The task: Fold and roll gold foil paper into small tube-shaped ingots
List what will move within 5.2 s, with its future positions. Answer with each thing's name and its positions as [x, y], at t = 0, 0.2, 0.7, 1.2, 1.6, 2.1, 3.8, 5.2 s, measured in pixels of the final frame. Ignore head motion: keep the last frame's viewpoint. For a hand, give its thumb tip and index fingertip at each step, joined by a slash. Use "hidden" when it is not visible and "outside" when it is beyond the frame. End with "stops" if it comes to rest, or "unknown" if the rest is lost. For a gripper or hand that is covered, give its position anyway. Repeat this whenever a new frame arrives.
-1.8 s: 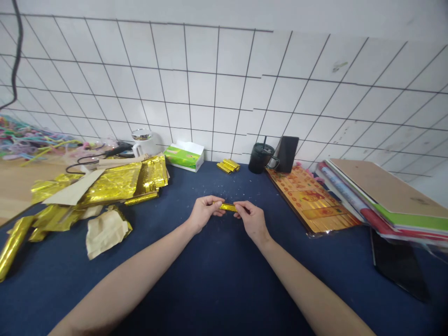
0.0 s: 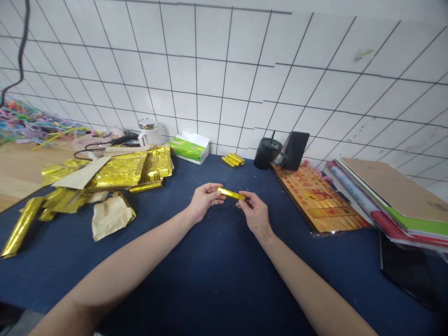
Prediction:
small rolled gold foil tube: [232, 194] [231, 194] [233, 196] [233, 200] [234, 198] [231, 197] [221, 163] [217, 158]
left hand: [224, 193]/[222, 188] [223, 194]/[222, 188] [224, 193]/[222, 191] [227, 198]/[226, 195] [226, 196]/[225, 193] [229, 200]/[227, 195] [217, 160]/[216, 157] [196, 173]/[193, 173]
right hand: [240, 201]/[239, 193] [241, 198]/[242, 190] [236, 201]/[237, 193] [238, 200]/[238, 193] [237, 201]/[236, 195] [236, 201]/[236, 196] [240, 196]/[237, 201] [241, 196]/[236, 201]

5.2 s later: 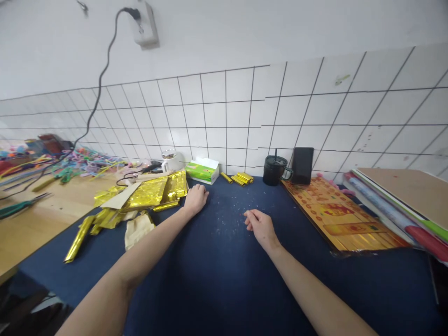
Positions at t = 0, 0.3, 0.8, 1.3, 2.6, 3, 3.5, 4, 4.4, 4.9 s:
gold foil sheet with tan backing: hidden [173, 184] [192, 172] [246, 217] [243, 234] [246, 232] [246, 234] [247, 236] stops
left hand: [207, 193]/[204, 193] [176, 186]/[167, 179] [192, 173]/[192, 168] [226, 208]/[223, 201] [246, 240]/[240, 216] [244, 236]/[239, 212] [244, 237]/[239, 212] [253, 271]/[258, 234] [253, 275]/[261, 234] [253, 277]/[260, 235]
right hand: [247, 212]/[243, 217] [247, 214]/[243, 218] [247, 215]/[244, 218] [272, 202]/[260, 206] [245, 233]/[246, 215] [246, 228]/[252, 210] [245, 230]/[247, 212] [242, 222]/[234, 217] [243, 218]/[238, 209] [260, 210]/[263, 204]

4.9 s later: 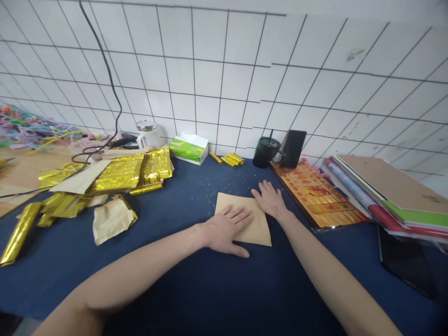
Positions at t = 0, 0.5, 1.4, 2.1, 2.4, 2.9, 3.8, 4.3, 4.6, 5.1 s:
left hand: [250, 259]/[255, 217] [251, 259]/[255, 225] [261, 238]/[259, 206] [243, 234]/[244, 207] [245, 235]/[245, 206] [245, 233]/[245, 205] [230, 218]/[236, 220] [228, 219]/[233, 219] [227, 222]/[232, 219] [225, 223]/[230, 218]
right hand: [252, 193]/[255, 186] [235, 222]/[232, 202] [241, 219]/[241, 199] [241, 218]/[243, 196] [240, 216]/[241, 197] [243, 260]/[233, 221] [255, 231]/[248, 219] [256, 219]/[257, 226] [254, 221]/[257, 229] [253, 221]/[255, 226]

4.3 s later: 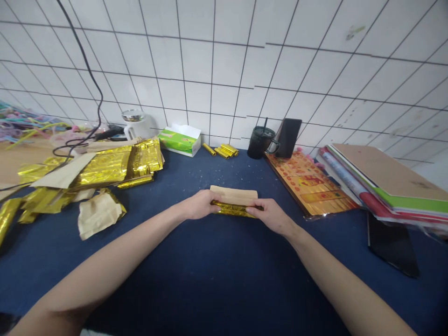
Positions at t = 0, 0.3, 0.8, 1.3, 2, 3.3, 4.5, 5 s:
gold foil sheet with tan backing: [234, 203] [233, 203] [233, 204] [233, 204] [233, 203] [240, 206] [230, 223] [230, 224]
left hand: [219, 209]/[225, 210] [219, 212]/[224, 210] [217, 213]/[222, 209] [216, 214]/[220, 208] [216, 214]/[219, 207] [233, 257]/[237, 216] [219, 215]/[230, 210] [237, 244]/[229, 218]
right hand: [247, 209]/[249, 216] [246, 211]/[249, 219] [245, 211]/[247, 216] [244, 210]/[246, 214] [244, 209]/[247, 214] [230, 231]/[228, 208] [259, 235]/[238, 221] [255, 232]/[242, 223]

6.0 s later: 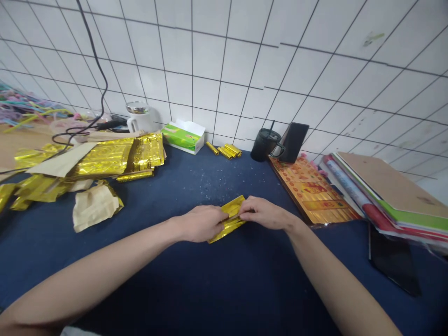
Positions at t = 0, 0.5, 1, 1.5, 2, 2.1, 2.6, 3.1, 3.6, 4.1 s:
gold foil sheet with tan backing: [228, 219] [227, 222] [228, 220] [228, 218] [224, 214] [224, 213] [224, 209] [227, 217] [225, 220] [229, 219]
left hand: [224, 225]/[226, 227] [218, 231]/[226, 226] [218, 233]/[226, 224] [222, 237]/[235, 227] [225, 235]/[233, 220] [230, 241]/[232, 221] [231, 256]/[229, 216] [230, 249]/[231, 212] [229, 270]/[234, 225] [227, 259]/[229, 215]
right hand: [240, 217]/[242, 224] [238, 217]/[240, 218] [239, 213]/[239, 211] [245, 209]/[248, 206] [232, 193]/[233, 192] [229, 191]/[228, 190] [242, 198]/[236, 188] [236, 220]/[239, 228] [225, 231]/[220, 216] [230, 228]/[235, 203]

